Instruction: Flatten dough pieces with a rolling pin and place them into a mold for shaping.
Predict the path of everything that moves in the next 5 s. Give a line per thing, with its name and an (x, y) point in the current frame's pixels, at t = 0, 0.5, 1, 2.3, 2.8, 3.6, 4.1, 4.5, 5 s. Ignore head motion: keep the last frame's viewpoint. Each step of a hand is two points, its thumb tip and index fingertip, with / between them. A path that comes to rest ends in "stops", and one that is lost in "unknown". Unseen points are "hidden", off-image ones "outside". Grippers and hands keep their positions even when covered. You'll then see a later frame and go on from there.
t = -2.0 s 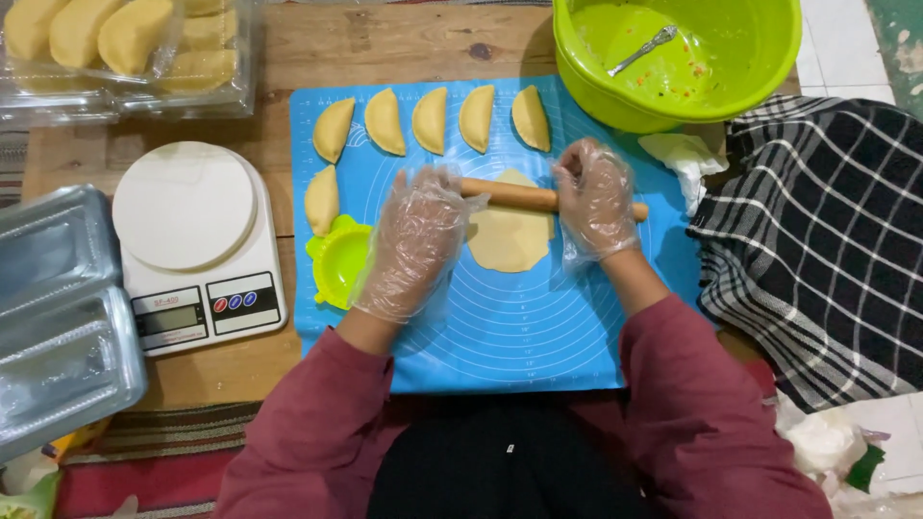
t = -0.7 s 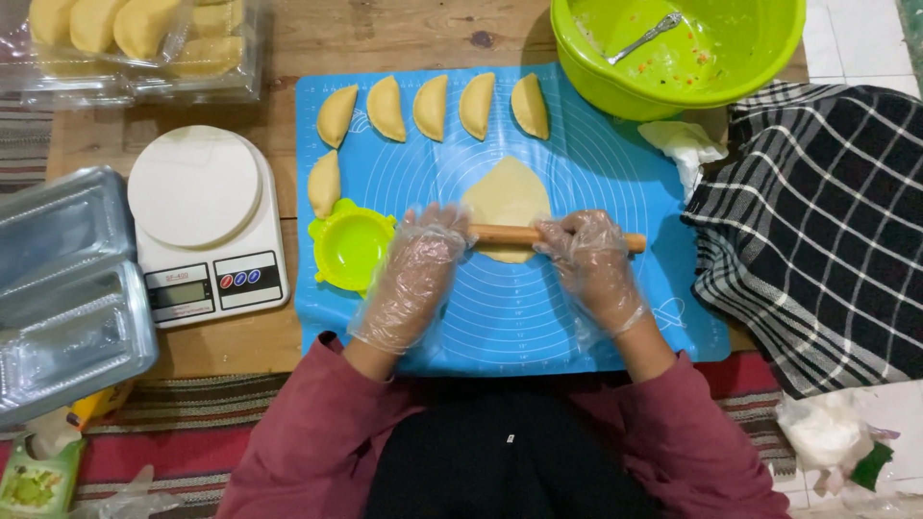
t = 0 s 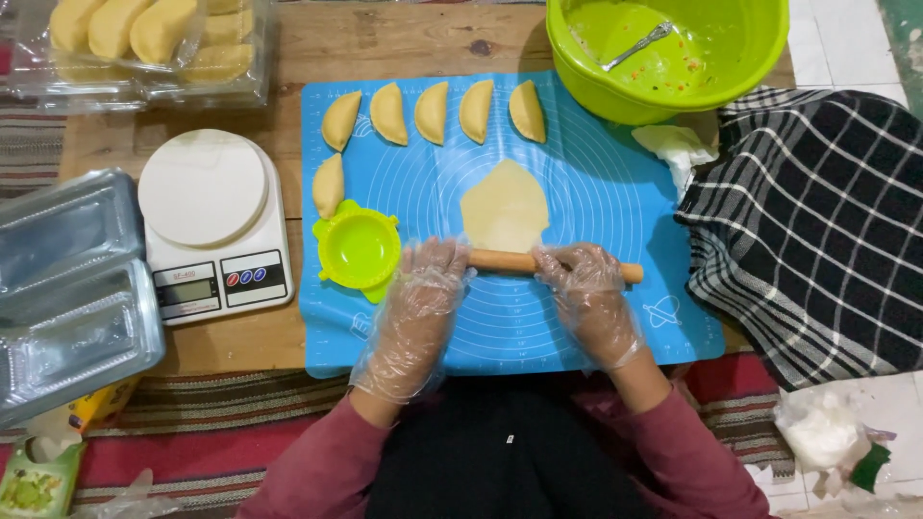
wooden rolling pin: (531, 264) (527, 269) (541, 288) (603, 179) stops
flat dough sheet: (505, 212) (505, 212) (505, 212) (505, 212) (476, 196) (476, 200) (478, 200) (478, 208) (472, 210)
left hand: (455, 280)/(467, 249) (462, 283)/(468, 260) (478, 306)/(473, 278) (449, 167)/(449, 167) (450, 168)/(450, 160) (464, 157)/(461, 148) (466, 159)/(464, 147) (480, 170)/(491, 145) (471, 166)/(469, 161)
right hand: (545, 274)/(536, 256) (551, 282)/(539, 265) (544, 296)/(550, 277) (575, 188)/(582, 148) (510, 163)/(518, 149) (503, 166)/(507, 156) (505, 166)/(506, 142) (493, 165)/(492, 149) (481, 204)/(486, 146)

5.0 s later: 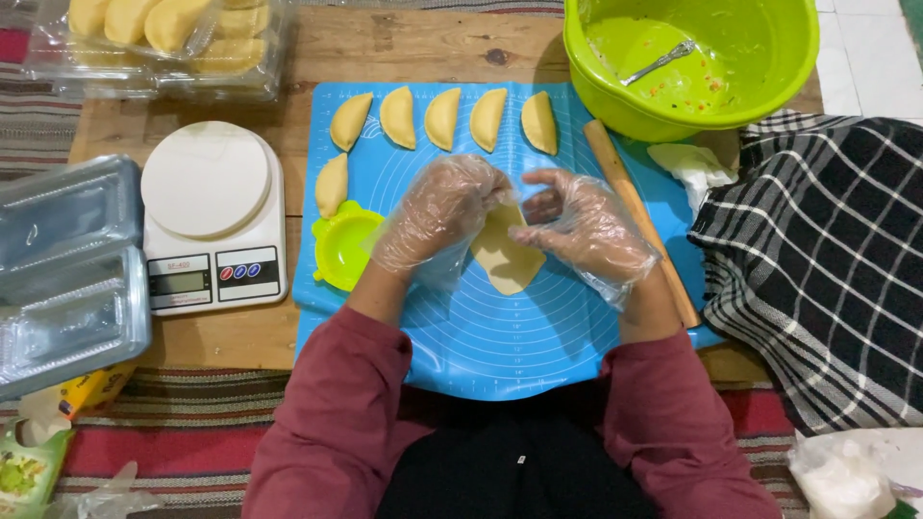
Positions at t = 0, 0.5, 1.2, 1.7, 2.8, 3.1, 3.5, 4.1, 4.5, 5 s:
wooden rolling pin: (642, 223) (642, 223) (642, 223) (642, 223) (642, 221) (646, 224) (555, 227) (548, 250) (551, 238) (545, 213)
flat dough sheet: (506, 247) (510, 249) (523, 238) (511, 234) (512, 244) stops
left hand: (504, 197)/(503, 192) (507, 201)/(503, 198) (490, 204)/(486, 205) (476, 205)/(476, 207) (449, 195)/(444, 195) (448, 176)/(439, 168) (464, 154)/(453, 149) (470, 211)/(461, 203) (479, 188)/(474, 192) (466, 172)/(460, 182)
right hand: (515, 240)/(523, 181) (522, 246)/(518, 245) (535, 210)/(531, 208) (525, 206)/(532, 198) (596, 199)/(626, 180) (607, 216)/(631, 200) (542, 250)/(540, 214) (519, 232)/(527, 212) (546, 195)/(556, 167) (539, 167)/(552, 143)

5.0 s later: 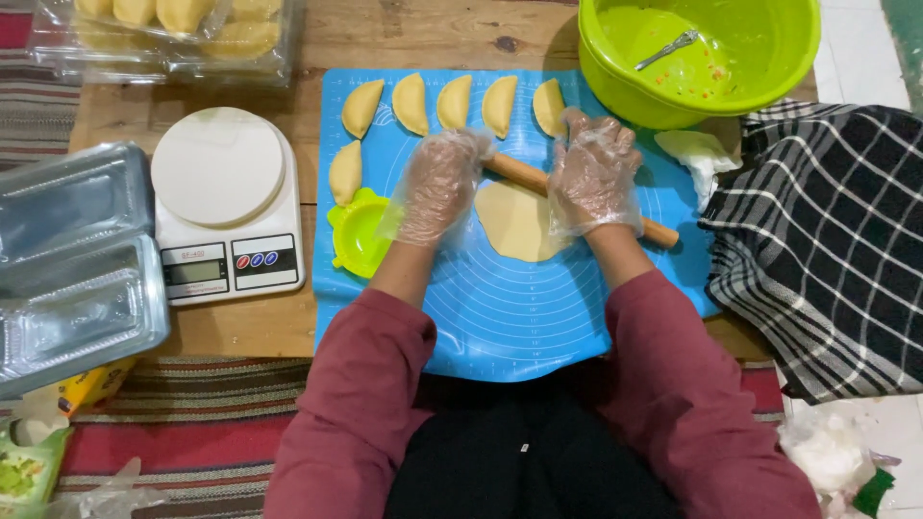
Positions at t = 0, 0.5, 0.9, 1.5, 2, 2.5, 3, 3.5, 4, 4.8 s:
wooden rolling pin: (570, 192) (579, 201) (585, 219) (571, 243) (567, 258) (568, 278) (565, 300) (588, 245) (574, 231) (568, 255)
left hand: (486, 153)/(481, 163) (510, 187)/(507, 177) (511, 199)/(508, 175) (506, 221)/(495, 195) (476, 240)/(495, 212) (467, 279)/(489, 242) (473, 298)/(484, 260) (496, 287)/(501, 237) (490, 266)/(496, 249) (491, 293)/(501, 270)
right hand: (557, 148)/(570, 124) (612, 161)/(619, 128) (605, 197)/(630, 159) (568, 241)/(583, 206) (569, 265)/(568, 234) (565, 290)/(562, 258) (562, 326)/(556, 283) (599, 248)/(577, 229) (589, 236)/(563, 223) (606, 267)/(564, 240)

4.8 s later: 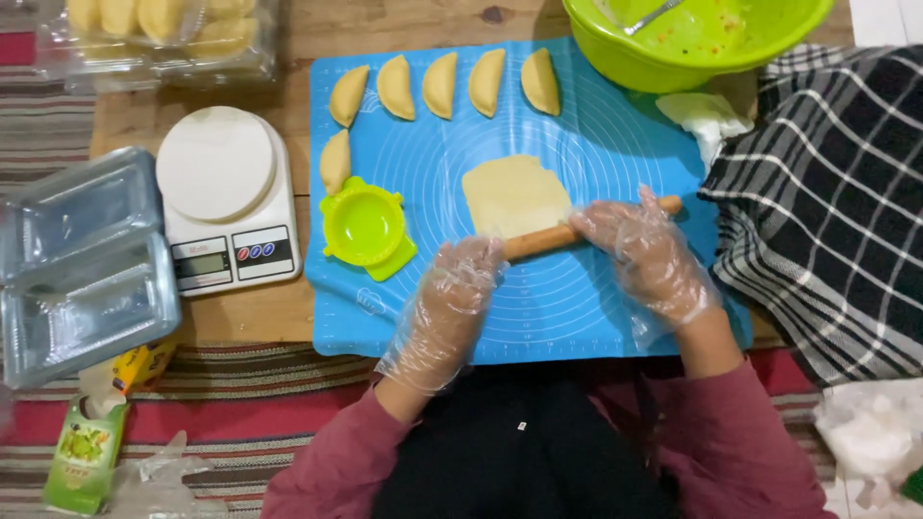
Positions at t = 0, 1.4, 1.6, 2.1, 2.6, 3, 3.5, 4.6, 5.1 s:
wooden rolling pin: (571, 232) (535, 212) (531, 211) (525, 216) (513, 218) (509, 219) (538, 217) (511, 226) (602, 189)
left hand: (493, 274)/(501, 250) (461, 179)/(509, 155) (470, 176)/(504, 155) (477, 172)/(499, 155) (447, 191)/(477, 165) (450, 174)/(481, 160) (463, 186)/(515, 147) (467, 188)/(484, 172) (487, 171)/(547, 130)
right hand: (619, 243)/(573, 216) (547, 244)/(544, 199) (535, 240)/(540, 204) (523, 232)/(534, 213) (517, 230)/(519, 205) (526, 254)/(507, 205) (538, 247)/(545, 205) (499, 232)/(500, 210) (569, 206)/(574, 174)

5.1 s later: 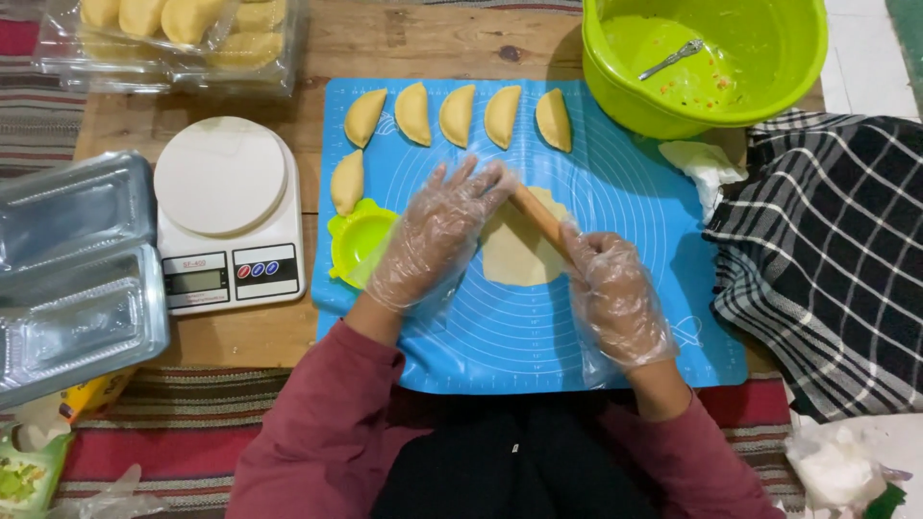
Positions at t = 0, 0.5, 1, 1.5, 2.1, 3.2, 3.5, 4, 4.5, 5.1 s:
wooden rolling pin: (570, 245) (580, 239) (598, 225) (603, 215) (644, 202) (644, 220) stops
left hand: (460, 220)/(519, 186) (474, 247)/(514, 217) (486, 238)/(504, 227) (474, 236)/(490, 227) (467, 232)/(465, 217) (488, 231)/(486, 246) (474, 219)/(467, 235) (478, 241)/(467, 206) (465, 220)/(453, 218) (470, 224)/(459, 222)
right hand: (538, 259)/(543, 229) (562, 241)/(575, 214) (562, 200)/(586, 192) (576, 202)/(580, 185) (623, 198)/(638, 171) (526, 224)/(522, 188) (538, 218)/(533, 181) (542, 207)/(528, 173) (550, 204)/(530, 181) (543, 202)/(528, 185)

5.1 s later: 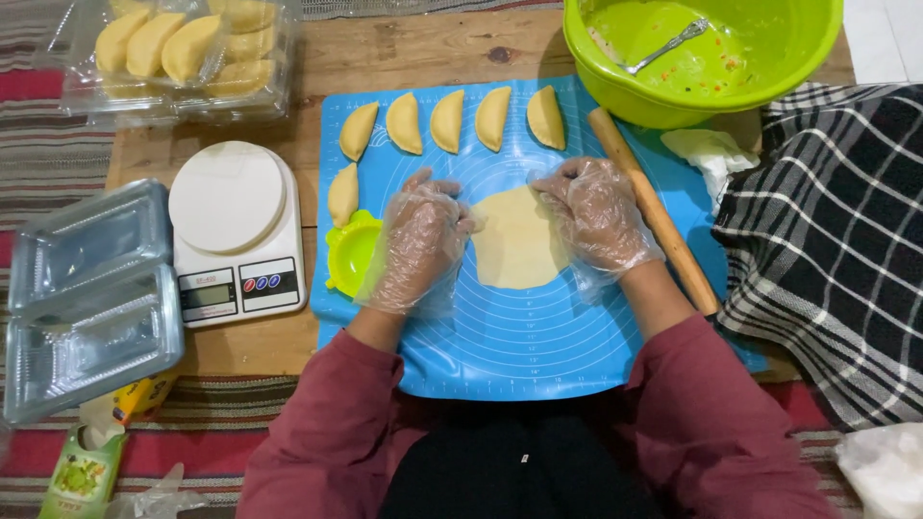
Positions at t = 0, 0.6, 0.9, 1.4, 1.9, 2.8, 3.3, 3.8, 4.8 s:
flat dough sheet: (519, 238) (519, 238) (519, 238) (517, 239) (514, 245) (512, 253) (511, 255) (512, 258) (521, 283)
green dumpling mold: (359, 255) (359, 255) (359, 255) (383, 267) (421, 297) (397, 306) stops
left hand: (476, 226)/(466, 225) (483, 212)/(468, 225) (476, 210)/(467, 213) (401, 244)/(400, 225) (468, 259)/(454, 259) (485, 216)/(462, 227) (488, 218)/(462, 229) (495, 236)/(492, 194) (493, 266)/(491, 258)
right hand: (551, 200)/(535, 183) (545, 197)/(529, 186) (541, 193)/(532, 185) (538, 189)/(543, 187) (530, 200)/(533, 197) (523, 201)/(529, 200) (521, 199)/(526, 200) (534, 204)/(526, 199) (554, 228)/(551, 228)

